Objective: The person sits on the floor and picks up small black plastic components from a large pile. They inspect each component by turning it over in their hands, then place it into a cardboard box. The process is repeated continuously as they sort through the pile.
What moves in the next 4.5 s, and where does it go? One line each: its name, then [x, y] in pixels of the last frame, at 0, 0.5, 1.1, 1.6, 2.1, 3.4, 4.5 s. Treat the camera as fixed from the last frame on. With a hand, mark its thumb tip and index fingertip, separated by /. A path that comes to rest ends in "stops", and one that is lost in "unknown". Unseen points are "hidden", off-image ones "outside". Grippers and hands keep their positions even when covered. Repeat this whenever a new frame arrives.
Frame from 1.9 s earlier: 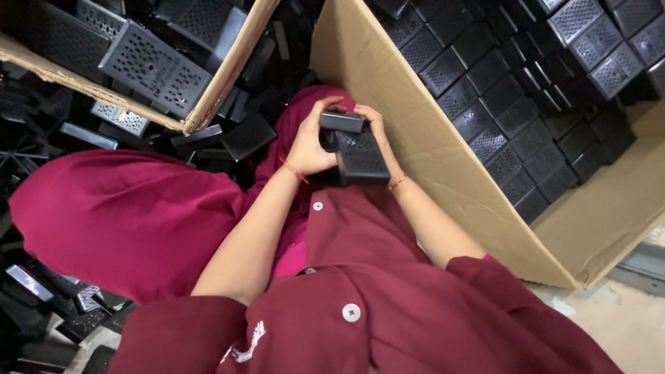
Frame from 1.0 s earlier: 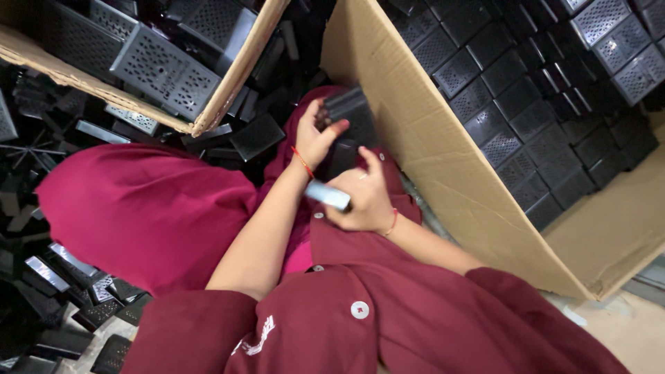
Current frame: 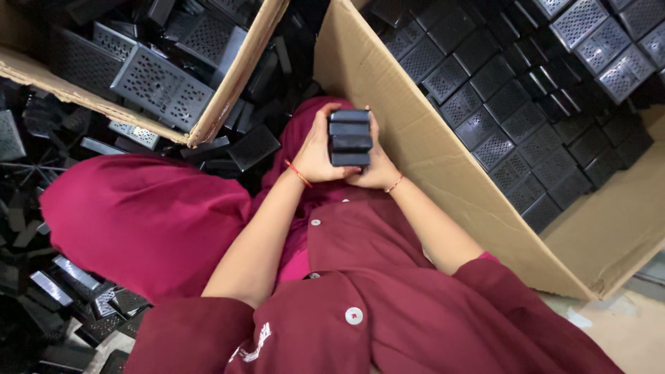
stack of black perforated plastic cases: [350, 137] [403, 109] [664, 135] [581, 127] hidden hidden hidden
left hand: [357, 169]/[337, 100] [399, 117]/[378, 58] [450, 94]/[445, 58] [393, 89]/[395, 76] [381, 86]/[384, 76] [370, 95]/[373, 86] outside
right hand: [340, 174]/[368, 105] [414, 147]/[439, 85] outside [614, 115]/[564, 140] outside/[653, 114] [664, 137]/outside outside

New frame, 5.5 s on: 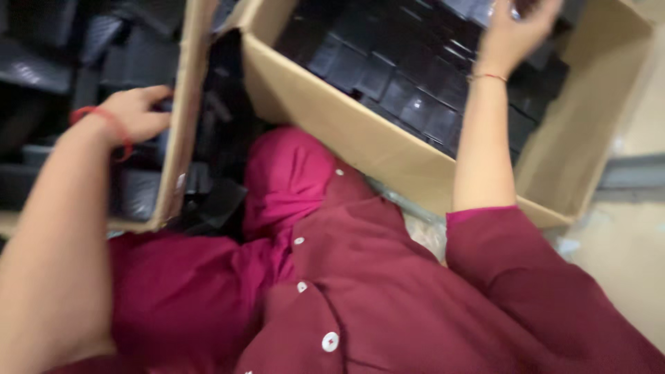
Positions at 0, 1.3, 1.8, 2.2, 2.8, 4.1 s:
stack of black perforated plastic cases: hidden hidden [147, 138] [127, 119] [143, 60] [310, 159]

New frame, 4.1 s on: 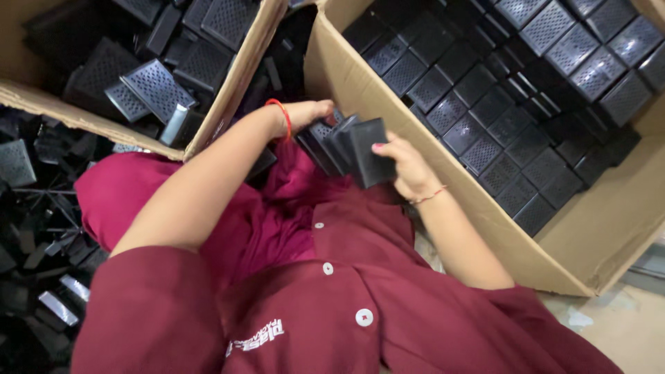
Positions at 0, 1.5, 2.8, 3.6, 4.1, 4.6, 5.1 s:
stack of black perforated plastic cases: [348, 149] [335, 170] outside [640, 117] [639, 119] hidden hidden
left hand: [335, 120]/[340, 120] [317, 202]/[329, 137] [414, 79]/[419, 52] [287, 96]/[292, 88] [288, 98]/[293, 90] [255, 51]/[263, 43] outside
right hand: [378, 146]/[364, 132] [341, 203]/[354, 143] outside outside/[662, 88] outside/[646, 124] outside outside

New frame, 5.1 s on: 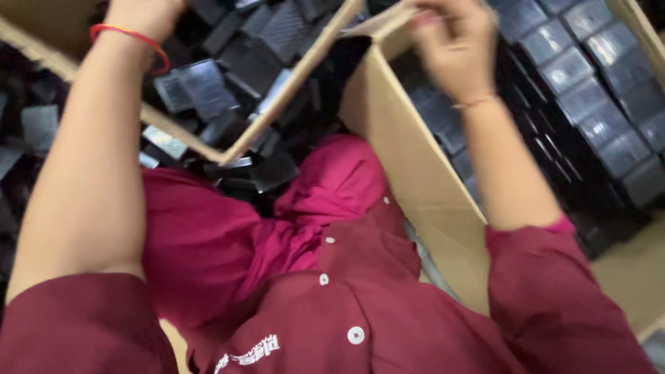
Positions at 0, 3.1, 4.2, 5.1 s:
stack of black perforated plastic cases: hidden [389, 79] [411, 90] [365, 48]
left hand: outside outside [301, 70]/[306, 51] outside/[337, 2]
right hand: [425, 24]/[426, 14] [401, 86]/[396, 67] [424, 101]/[414, 81] [390, 54]/[369, 43]

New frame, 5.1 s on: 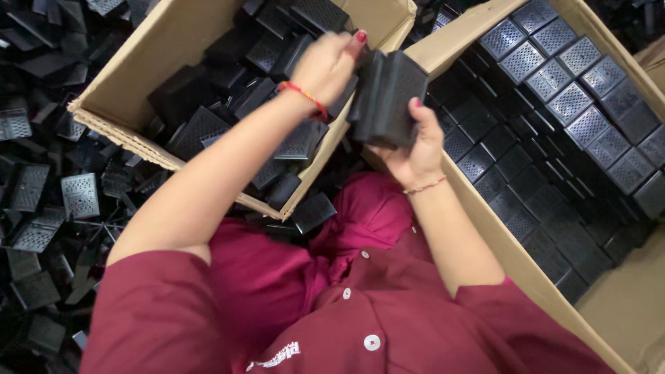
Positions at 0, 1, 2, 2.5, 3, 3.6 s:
stack of black perforated plastic cases: [390, 99] [457, 118] [377, 203] [426, 178] outside [628, 223]
left hand: [358, 44]/[352, 55] [432, 108]/[418, 50] [365, 229]/[395, 173] [411, 194]/[425, 135] [416, 193]/[436, 170] [396, 180]/[408, 167]
right hand: [416, 104]/[391, 93] [487, 135]/[465, 103] [366, 229]/[388, 176] [435, 204]/[453, 149] outside [636, 217]/[603, 220]

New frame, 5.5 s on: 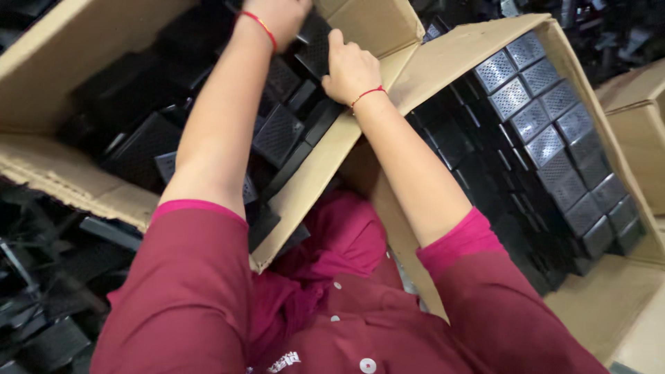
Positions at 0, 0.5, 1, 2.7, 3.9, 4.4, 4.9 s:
small stack of black perforated plastic cases: [317, 47] [331, 19] [329, 29] [587, 243] hidden hidden hidden
black perforated plastic case: hidden hidden hidden hidden [419, 183] [408, 170] [405, 170]
black perforated plastic case: hidden hidden hidden hidden [326, 50] [326, 50] [342, 55]
right hand: [324, 78]/[336, 38] [341, 18]/[353, 13] [351, 41]/[343, 23] [624, 266]/[580, 251] [430, 198]/[423, 181] [418, 183]/[412, 168] [412, 182]/[406, 166]

